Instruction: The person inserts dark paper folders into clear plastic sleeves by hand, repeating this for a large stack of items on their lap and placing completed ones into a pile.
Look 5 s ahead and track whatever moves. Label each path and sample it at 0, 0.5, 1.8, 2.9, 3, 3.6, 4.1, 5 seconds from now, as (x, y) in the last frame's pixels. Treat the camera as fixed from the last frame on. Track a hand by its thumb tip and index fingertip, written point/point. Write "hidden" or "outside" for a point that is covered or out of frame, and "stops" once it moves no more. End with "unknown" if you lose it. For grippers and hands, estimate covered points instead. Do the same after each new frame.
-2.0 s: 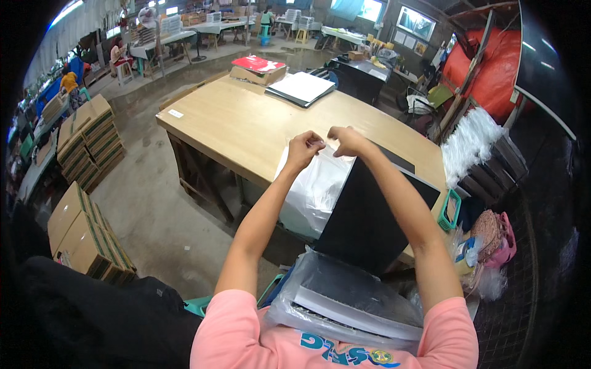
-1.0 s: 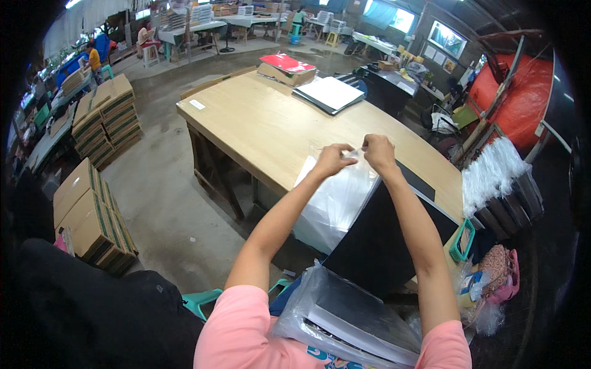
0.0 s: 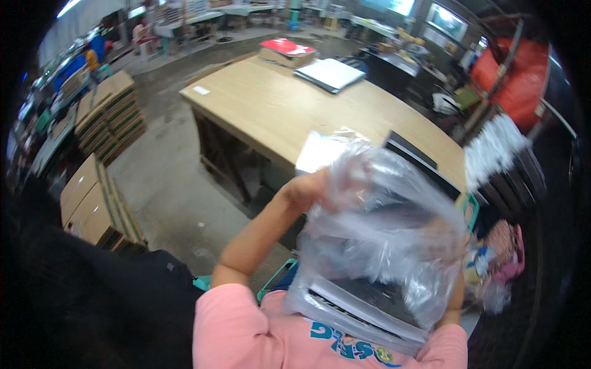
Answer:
clear plastic sleeve: (383, 221) (411, 209) (373, 278) (366, 277) stops
clear plastic sleeve: hidden hidden (333, 175) (329, 176) (330, 176) (323, 174) (389, 241) (422, 177)
black paper folder: (420, 171) (404, 206) (376, 280) (370, 282) stops
left hand: (352, 209)/(367, 217) (369, 184)/(370, 169) (288, 191)/(285, 192) (337, 137)/(330, 128) (338, 138)/(329, 128) (337, 131)/(348, 147) (348, 244)/(346, 251) (376, 159)/(387, 149)
right hand: (432, 271)/(423, 263) (452, 240)/(449, 240) (385, 271)/(385, 275) (346, 139)/(346, 132) (345, 138)/(347, 135) (349, 127)/(348, 124) (420, 276)/(412, 279) (458, 203)/(459, 203)

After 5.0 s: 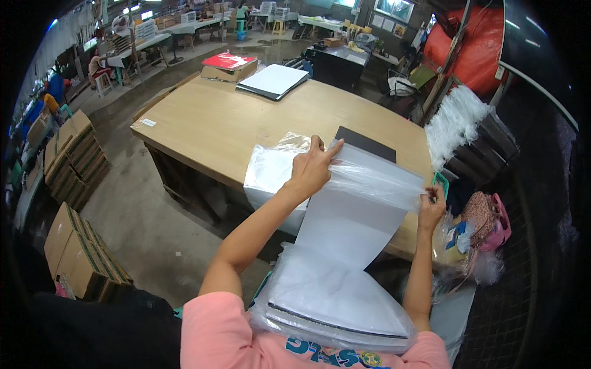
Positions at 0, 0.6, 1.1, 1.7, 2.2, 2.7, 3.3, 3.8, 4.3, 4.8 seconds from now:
clear plastic sleeve: (374, 177) (362, 240) (344, 285) (334, 280) stops
clear plastic sleeve: (272, 175) (272, 175) (272, 175) (272, 175) (278, 182) (278, 183) (279, 183) (273, 174) (276, 173) (229, 133)
white-faced paper folder: (356, 210) (360, 242) (346, 289) (338, 284) stops
left hand: (326, 164)/(336, 152) (302, 223)/(307, 225) (288, 240)/(284, 245) (268, 158)/(270, 155) (269, 159)/(270, 157) (271, 160)/(273, 159) (283, 141)/(282, 136) (291, 139)/(282, 132) (304, 137)/(295, 132) (206, 104)/(231, 110)
right hand: (427, 193)/(428, 192) (419, 255)/(407, 253) (374, 271)/(371, 267) (379, 280)/(381, 273) (353, 189)/(354, 176) (300, 148)/(303, 138) (303, 146)/(297, 130) (299, 136)/(299, 132) (306, 125)/(302, 122) (337, 188)/(330, 188)

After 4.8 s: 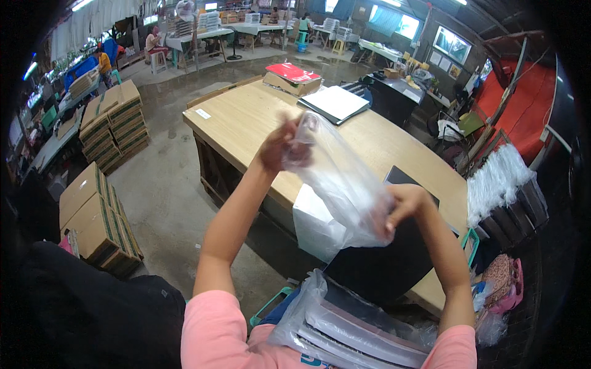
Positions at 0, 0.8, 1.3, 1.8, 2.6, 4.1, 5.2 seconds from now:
clear plastic sleeve: (340, 183) (423, 315) (412, 231) (403, 275) (384, 316) (352, 329) (352, 329)
clear plastic sleeve: hidden (315, 234) (315, 234) (315, 234) (315, 234) (326, 212) (348, 315)
black paper folder: (383, 258) (383, 258) (384, 258) (383, 289) (383, 319) (355, 332) (355, 332)
left hand: (279, 121)/(305, 134) (366, 317)/(368, 336) (372, 199)/(383, 180) (369, 248)/(369, 252) (302, 236)/(295, 235) (344, 167)/(343, 162) (329, 270)/(356, 264)
right hand: (390, 233)/(382, 232) (424, 315)/(417, 313) (456, 247)/(459, 235) (456, 294)/(455, 284) (389, 312)/(390, 308) (355, 168)/(356, 166) (425, 307)/(407, 303)

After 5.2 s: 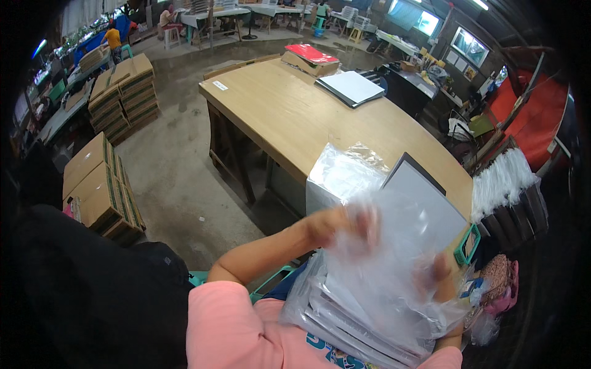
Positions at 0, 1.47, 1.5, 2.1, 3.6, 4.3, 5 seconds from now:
clear plastic sleeve: (392, 258) (408, 262) (405, 261) (358, 292) stops
clear plastic sleeve: (344, 175) (344, 175) (344, 175) (344, 175) (346, 190) (352, 187) (352, 190)
white-faced paper folder: (420, 208) (399, 264) (399, 263) (359, 297) stops
left hand: (355, 231)/(378, 229) (374, 227)/(375, 230) (366, 228)/(367, 230) (349, 244)/(340, 250) (362, 157)/(358, 149) (376, 159)/(370, 125) (367, 155)/(365, 145)
right hand: (433, 287)/(415, 282) (441, 292)/(438, 286) (433, 294)/(431, 288) (402, 304)/(397, 307) (424, 222)/(428, 216) (382, 147)/(380, 143) (381, 151)/(381, 148)

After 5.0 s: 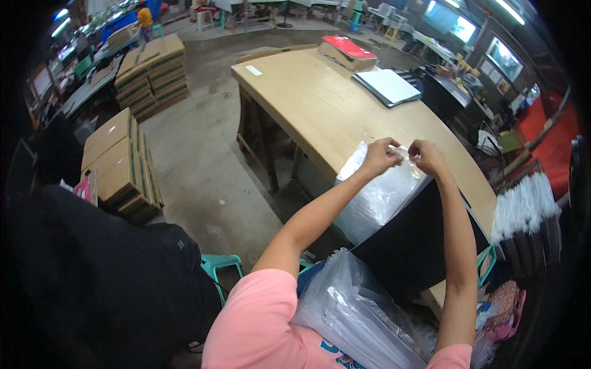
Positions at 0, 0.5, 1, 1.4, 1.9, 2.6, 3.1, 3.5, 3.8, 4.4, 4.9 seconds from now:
clear plastic sleeve: (380, 194) (378, 189) (386, 186) (425, 195) (446, 298) (470, 230) (437, 278) (371, 307) (374, 309) (365, 310) (365, 310)
clear plastic sleeve: hidden hidden hidden hidden (394, 193) (394, 193) (394, 193) (394, 193) (394, 193) (381, 198) (395, 184)
black paper folder: (416, 247) (416, 247) (416, 247) (416, 247) (416, 247) (434, 246) (416, 283) (365, 305) (370, 309) (367, 313) (367, 313)
left hand: (400, 158)/(399, 148) (393, 166)/(390, 152) (399, 154)/(398, 150) (398, 156)/(406, 176) (383, 291)/(373, 292) (435, 190)/(449, 181) (388, 232)/(386, 234) (346, 251)/(347, 254) (332, 248)/(334, 248) (375, 141)/(368, 148) (389, 146)/(381, 136)
right hand: (414, 157)/(414, 154) (421, 153)/(421, 150) (411, 153)/(409, 152) (438, 227)/(419, 228) (447, 328)/(437, 323) (488, 256)/(490, 252) (452, 314)/(446, 311) (404, 304)/(402, 304) (391, 298)/(392, 299) (428, 292)/(437, 287) (396, 150)/(398, 148)

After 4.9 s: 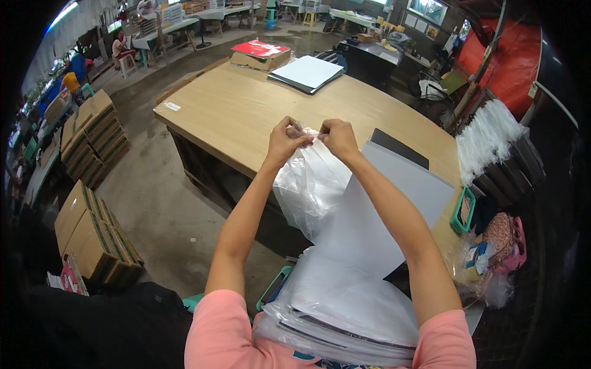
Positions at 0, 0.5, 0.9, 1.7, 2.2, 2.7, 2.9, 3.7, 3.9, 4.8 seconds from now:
clear plastic sleeve: (309, 183) (305, 185) (335, 286) (386, 283) (423, 201) (413, 228) (405, 240) (357, 296) (351, 295) (344, 299)
clear plastic sleeve: hidden hidden (315, 168) (315, 168) (315, 168) (315, 168) (315, 168) (315, 168) (315, 168) (312, 192)
white-faced paper folder: (379, 220) (379, 220) (379, 220) (379, 220) (405, 221) (402, 243) (403, 257) (357, 300) (353, 299) (347, 303)
left hand: (312, 137)/(301, 129) (309, 146)/(305, 142) (295, 232)/(314, 259) (315, 216)/(366, 250) (353, 180)/(380, 155) (358, 202)/(368, 193) (356, 206)/(360, 212) (317, 249)/(313, 251) (312, 245)/(310, 248) (319, 146)/(315, 142)
right hand: (322, 137)/(323, 134) (326, 130)/(325, 130) (385, 293)/(371, 298) (440, 286)/(439, 285) (458, 214)/(462, 200) (460, 244)/(460, 240) (455, 256)/(449, 252) (395, 293)/(391, 293) (385, 284)/(384, 284) (374, 208)/(374, 195)

